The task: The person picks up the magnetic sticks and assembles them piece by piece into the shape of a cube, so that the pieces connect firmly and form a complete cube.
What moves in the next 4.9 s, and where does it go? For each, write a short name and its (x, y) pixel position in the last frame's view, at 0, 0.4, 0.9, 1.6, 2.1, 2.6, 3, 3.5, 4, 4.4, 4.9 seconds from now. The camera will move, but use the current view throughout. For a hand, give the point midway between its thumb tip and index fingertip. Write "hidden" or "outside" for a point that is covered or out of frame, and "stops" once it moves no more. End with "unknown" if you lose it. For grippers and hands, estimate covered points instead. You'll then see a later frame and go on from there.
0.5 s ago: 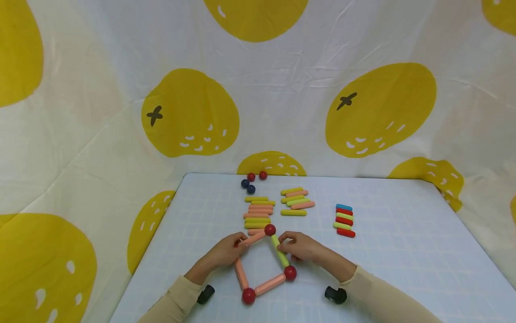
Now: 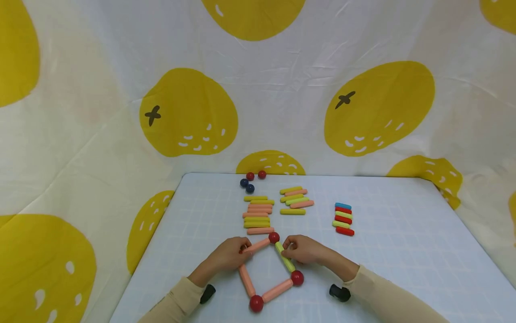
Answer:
square frame of magnetic sticks and red balls: (267, 268) (272, 264) (281, 259) (288, 249) stops
short red magnetic stick: (345, 231) (345, 231) (345, 231) (345, 231) (345, 231) (343, 231) (342, 232) (308, 230) (283, 232) (278, 234) (275, 236)
left hand: (250, 255) (259, 250) (254, 245) (268, 230) stops
right hand: (282, 256) (289, 256) (299, 251) (315, 244) (359, 235) (351, 233) (349, 234) (314, 231) (288, 233) (283, 236) (279, 241)

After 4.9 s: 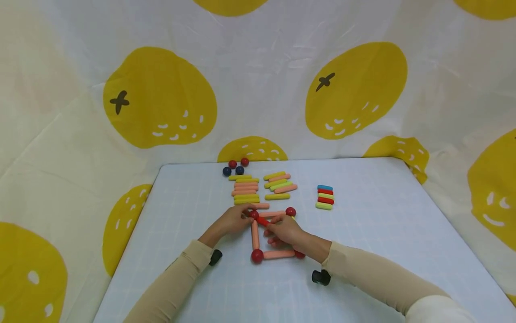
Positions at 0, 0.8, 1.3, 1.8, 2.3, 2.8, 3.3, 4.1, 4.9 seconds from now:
long pink magnetic stick: (285, 188) (285, 188) (285, 188) (285, 188) (285, 188) (285, 189) (286, 187) (289, 226) (286, 231)
left hand: (255, 216) (257, 216) (262, 221) (264, 225) stops
right hand: (266, 227) (266, 230) (289, 214) (307, 191) (298, 183) (294, 187) (297, 187) (300, 229) (295, 238)

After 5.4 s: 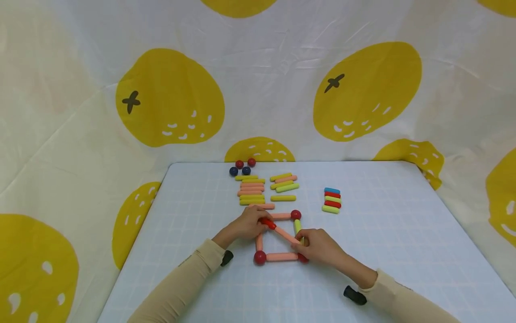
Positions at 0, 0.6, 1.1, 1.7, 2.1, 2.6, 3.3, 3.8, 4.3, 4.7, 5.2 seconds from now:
long yellow magnetic stick: (283, 198) (283, 198) (283, 198) (283, 198) (283, 198) (281, 198) (266, 206) (258, 208) (260, 207) (263, 205) (264, 205)
left hand: (270, 227) (269, 228) (268, 228) (262, 220) (262, 220) (261, 219) (259, 217) (259, 218) (262, 217) (265, 216) (234, 177)
right hand: (293, 250) (290, 253) (291, 247) (303, 197) (295, 195) (290, 195) (268, 201) (256, 206) (257, 211) (261, 208) (262, 209)

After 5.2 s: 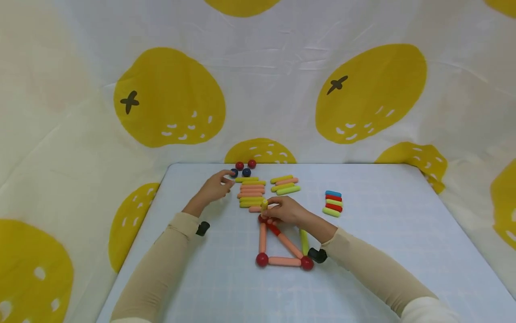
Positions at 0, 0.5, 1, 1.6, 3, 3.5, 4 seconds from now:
dark blue magnetic ball: (234, 173) (234, 173) (235, 172) (243, 179) (261, 196) stops
left hand: (234, 179) (223, 168) (234, 171) (244, 179) (264, 197) (264, 197) (257, 191)

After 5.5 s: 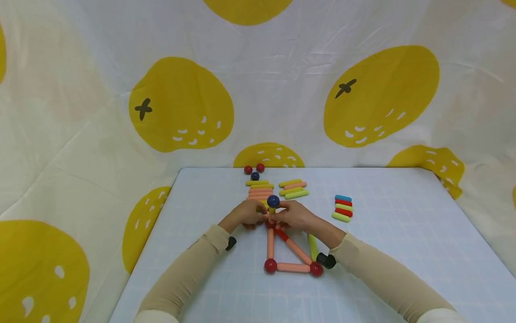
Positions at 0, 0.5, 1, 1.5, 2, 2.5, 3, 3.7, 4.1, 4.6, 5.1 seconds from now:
dark blue magnetic ball: (273, 201) (272, 200) (270, 198) (270, 199) (270, 199) (269, 199) (268, 199) (268, 199) (268, 197) (275, 190) (275, 190)
long pink magnetic stick: (266, 215) (263, 218) (256, 220) (263, 221) (268, 221) (276, 223) (272, 221) (269, 221) (268, 219) (274, 210) (273, 209)
left hand: (266, 219) (258, 222) (248, 230) (259, 234) (265, 233) (279, 229) (274, 226) (273, 223) (271, 222) (276, 214) (275, 213)
right hand: (269, 215) (269, 213) (269, 214) (269, 214) (270, 214) (270, 215) (270, 215) (269, 215) (267, 215) (273, 207) (281, 188)

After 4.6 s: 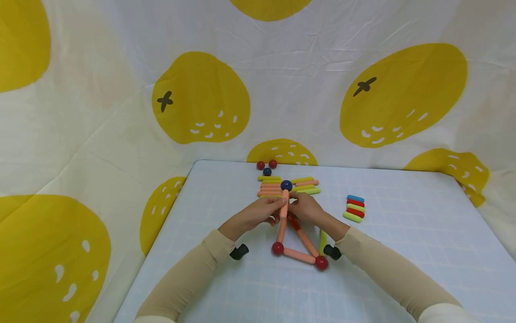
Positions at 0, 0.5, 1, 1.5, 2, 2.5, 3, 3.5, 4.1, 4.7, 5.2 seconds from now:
red magnetic ball: (260, 165) (260, 165) (260, 165) (260, 165) (260, 165) (262, 164) (263, 165) (260, 171) (271, 216) (276, 221) (276, 222)
left hand: (286, 208) (286, 208) (284, 209) (265, 182) (255, 161) (259, 163) (263, 165) (259, 170) (271, 215) (275, 221) (279, 216)
right hand: (284, 202) (292, 184) (283, 185) (284, 185) (287, 185) (289, 185) (289, 185) (287, 183) (282, 182) stops

